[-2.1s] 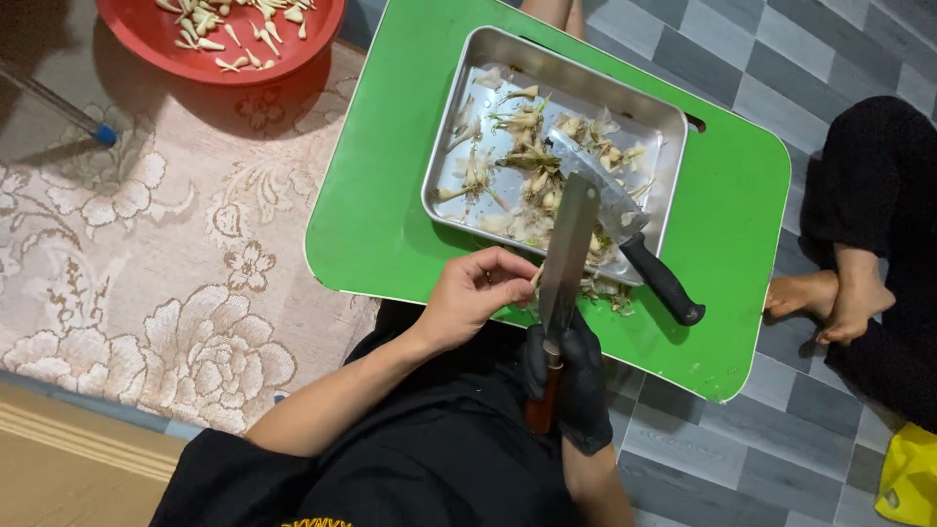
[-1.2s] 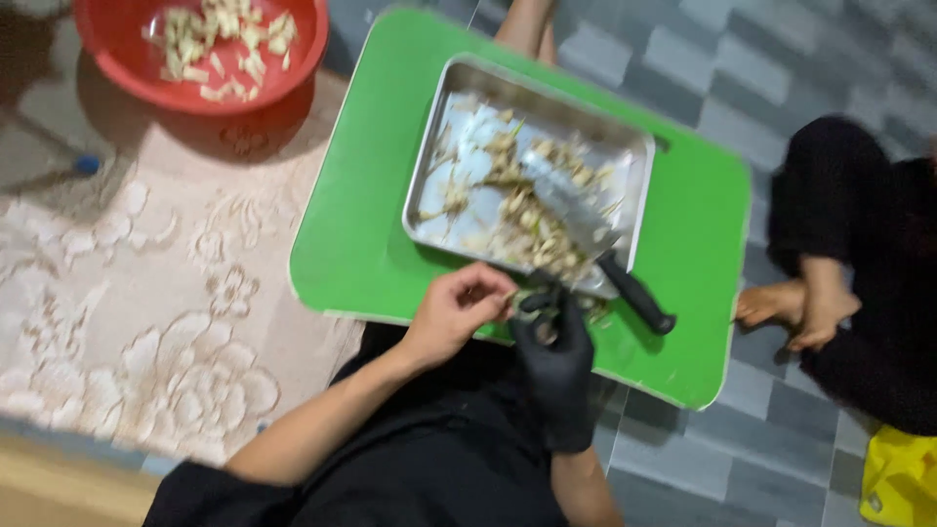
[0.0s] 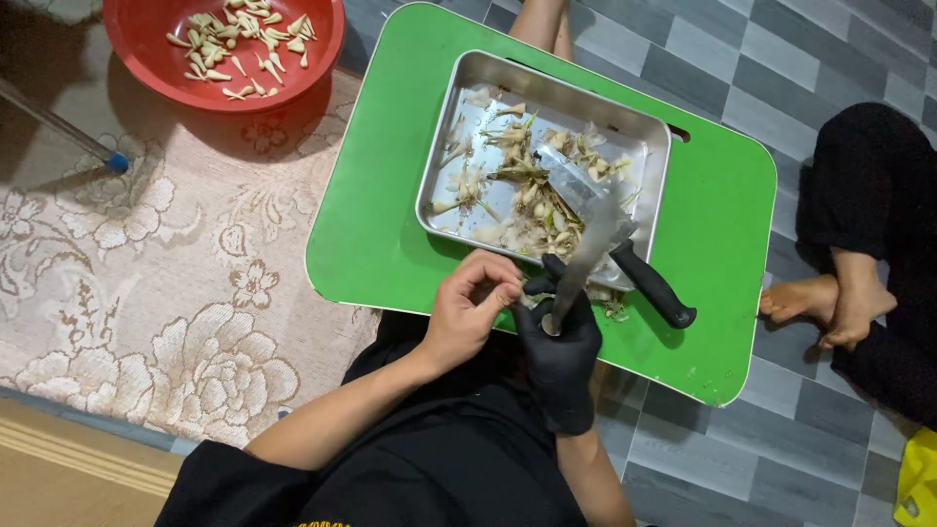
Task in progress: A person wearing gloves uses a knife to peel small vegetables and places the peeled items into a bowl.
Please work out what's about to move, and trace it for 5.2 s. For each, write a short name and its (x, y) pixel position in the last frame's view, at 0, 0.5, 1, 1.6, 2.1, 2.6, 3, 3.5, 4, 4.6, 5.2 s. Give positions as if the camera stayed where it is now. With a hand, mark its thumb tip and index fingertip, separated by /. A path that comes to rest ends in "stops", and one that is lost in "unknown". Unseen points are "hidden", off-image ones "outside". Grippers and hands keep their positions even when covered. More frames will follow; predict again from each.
cleaver with wooden handle: (574, 278) (573, 283) (597, 277) (599, 288) (598, 283) (607, 284) (601, 274) (603, 277) (611, 281) (583, 288) (598, 294)
left hand: (521, 286)/(518, 289) (507, 283)/(502, 297) (515, 291)/(510, 298) (518, 303)/(516, 302) (515, 301)/(513, 302) (511, 299)/(511, 299) (503, 286)/(520, 279) (522, 307)/(520, 301) (508, 298)/(507, 292) (523, 304)/(525, 294) (516, 296)/(515, 300)
right hand: (510, 306)/(541, 273) (505, 306)/(526, 299) (542, 289)/(535, 281) (523, 300)/(534, 303) (524, 306)/(535, 302) (545, 299)/(548, 284) (531, 296)/(533, 282) (528, 295)/(543, 284) (543, 292)/(539, 297) (530, 320)/(542, 316) (520, 301)/(534, 297)

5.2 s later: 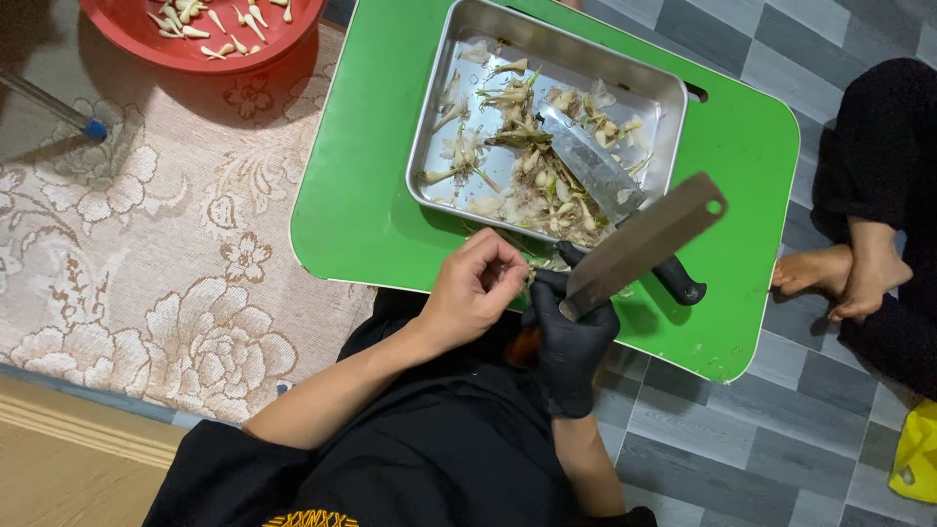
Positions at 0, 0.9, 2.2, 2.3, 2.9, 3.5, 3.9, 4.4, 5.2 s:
cleaver with wooden handle: (612, 269) (621, 259) (629, 273) (629, 271) (631, 265) (641, 269) (633, 268) (633, 263) (560, 296)
small pale shallot bulb: (530, 275) (539, 273) (537, 278) (534, 280) (579, 280) (576, 280) (544, 283) hidden hidden
left hand: (523, 269)/(521, 273) (521, 267)/(532, 258) (530, 277)/(527, 274) (528, 280)/(525, 281) (526, 265)/(507, 270) (504, 263)/(525, 254) (542, 295)/(551, 258) outside (496, 77)/(496, 64)
right hand: (527, 274)/(542, 271) (542, 275)/(555, 266) (539, 274)/(548, 260) (537, 273)/(544, 262) (586, 276)/(577, 256) (583, 280)/(575, 263) (555, 290)/(561, 264) (572, 286)/(554, 292) (588, 306)/(519, 346)

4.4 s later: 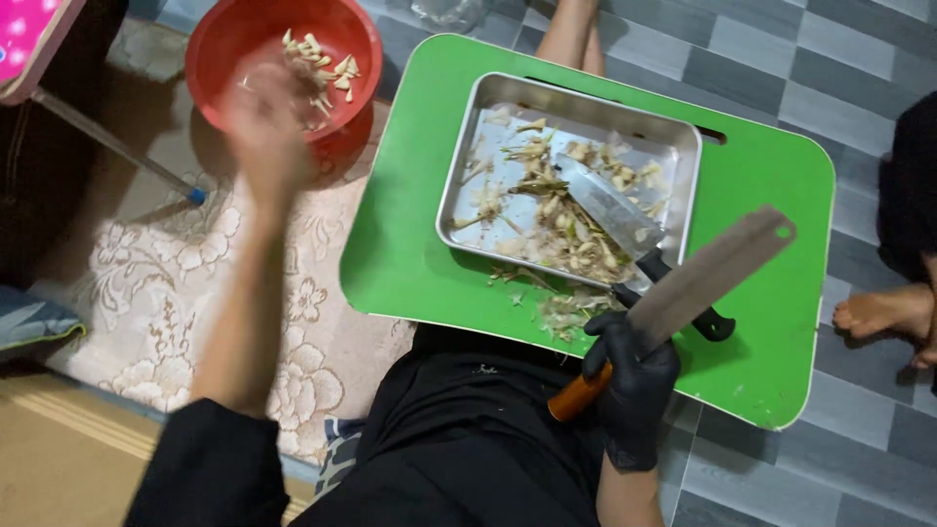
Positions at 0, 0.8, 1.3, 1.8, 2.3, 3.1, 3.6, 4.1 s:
cleaver with wooden handle: (674, 303) (597, 334) (549, 353) (534, 364) (537, 356) (547, 352) (527, 360) (530, 358)
small pale shallot bulb: hidden (547, 137) (541, 293) (544, 337) (546, 333) (533, 334) stops
left hand: (271, 73)/(300, 77) (535, 143)/(534, 132) (534, 301)/(544, 280) (542, 342)/(546, 326) (537, 342)/(536, 325) stops
right hand: (612, 326)/(595, 332) (625, 345)/(558, 382) (545, 385)/(574, 317) (541, 397)/(542, 355) (549, 384)/(557, 337) (554, 378)/(541, 342) (547, 388)/(542, 343) (546, 385)/(542, 340)

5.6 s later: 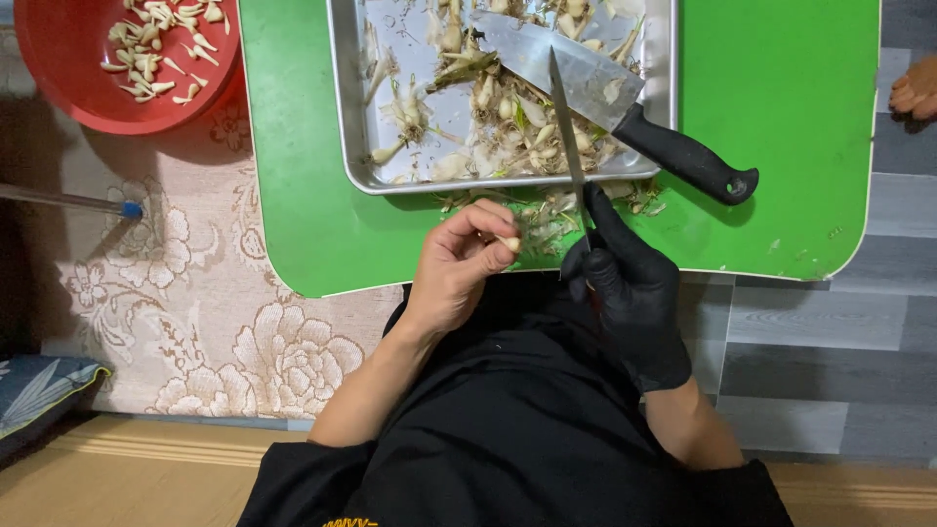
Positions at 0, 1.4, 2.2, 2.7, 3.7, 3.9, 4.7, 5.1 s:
cleaver with wooden handle: (580, 198) (499, 265) (497, 248) (513, 202) (585, 154) (575, 166) (633, 162) (593, 234)
small pale shallot bulb: (509, 243) (502, 234) (487, 214) (477, 201) (525, 206) (522, 203) (500, 193) (502, 187)
left hand: (519, 250)/(514, 236) (509, 252)/(495, 240) (506, 246)/(485, 204) (514, 215)/(494, 165) (539, 226)/(529, 216) (539, 223)/(526, 219) (507, 194)/(507, 186) (511, 199)/(501, 172)
right hand: (588, 249)/(589, 200) (533, 296)/(520, 241) (530, 285)/(523, 245) (547, 250)/(530, 199) (554, 218)/(601, 129) (557, 223)/(598, 136) (586, 188)/(644, 127) (623, 241)/(600, 166)

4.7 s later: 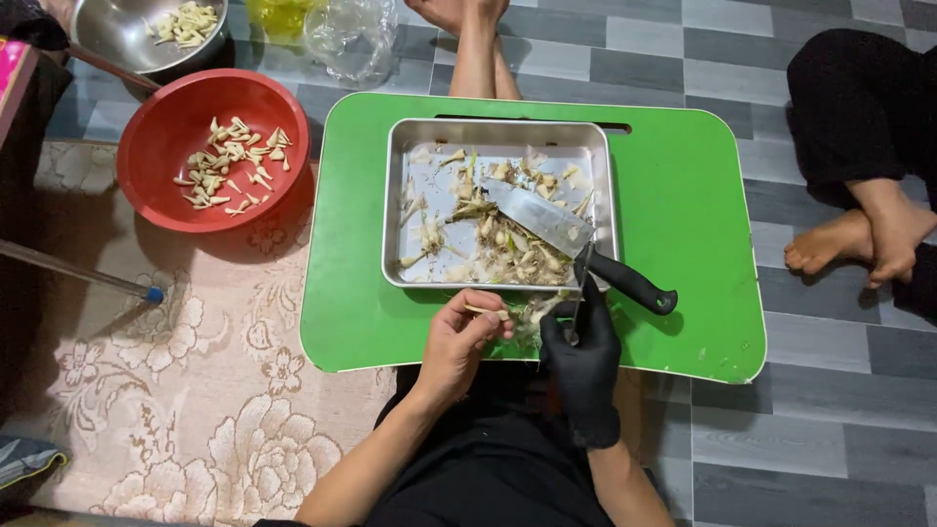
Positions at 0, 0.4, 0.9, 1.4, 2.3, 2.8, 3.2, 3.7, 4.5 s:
cleaver with wooden handle: (580, 300) (556, 342) (505, 337) (509, 333) (516, 338) (523, 341) (558, 335) (506, 347) (446, 352)
small pale shallot bulb: (492, 313) (493, 310) (493, 308) (497, 320) (500, 316) (500, 313) (500, 310) (444, 321) (413, 333)
left hand: (497, 314)/(497, 309) (499, 318)/(492, 301) (508, 327)/(502, 313) (503, 319)/(503, 320) (503, 320)/(503, 303) (491, 309)/(501, 305) (493, 312)/(501, 304) (438, 333)/(434, 330) (412, 344)/(413, 330)
right hand: (550, 316)/(585, 280) (576, 344)/(558, 298) (528, 363)/(513, 318) (533, 359)/(512, 322) (539, 352)/(518, 321) (545, 353)/(524, 320) (574, 349)/(558, 311) (522, 403)/(513, 333) (494, 429)/(459, 358)

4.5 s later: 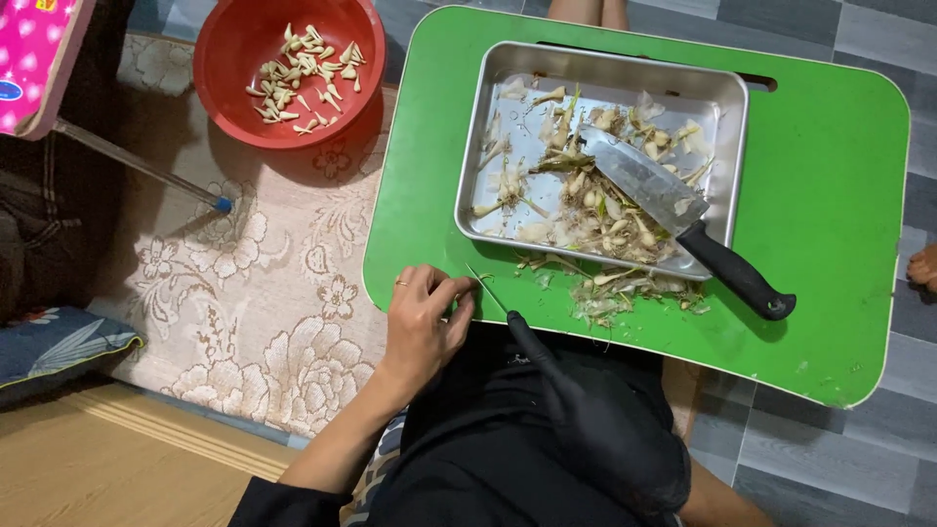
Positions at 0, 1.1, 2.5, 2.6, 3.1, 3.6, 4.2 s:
cleaver with wooden handle: (507, 312) (586, 318) (659, 286) (654, 264) (649, 195) (669, 218) (560, 300)
small pale shallot bulb: (471, 284) (431, 231) hidden hidden hidden hidden hidden
small pale shallot bulb: hidden hidden (546, 182) (567, 213) (581, 229) (550, 241) (559, 268)
left hand: (469, 296)/(472, 281) (413, 221)/(436, 216) (540, 199)/(547, 197) (568, 229)/(566, 221) (583, 248)/(580, 238) (554, 248)/(547, 233) (550, 286)/(557, 271)
right hand: (548, 402)/(520, 320) (590, 365)/(594, 280) (633, 324)/(634, 294) (624, 292)/(629, 283) (618, 229)/(655, 171) (635, 266)/(654, 219) (568, 343)/(579, 277)

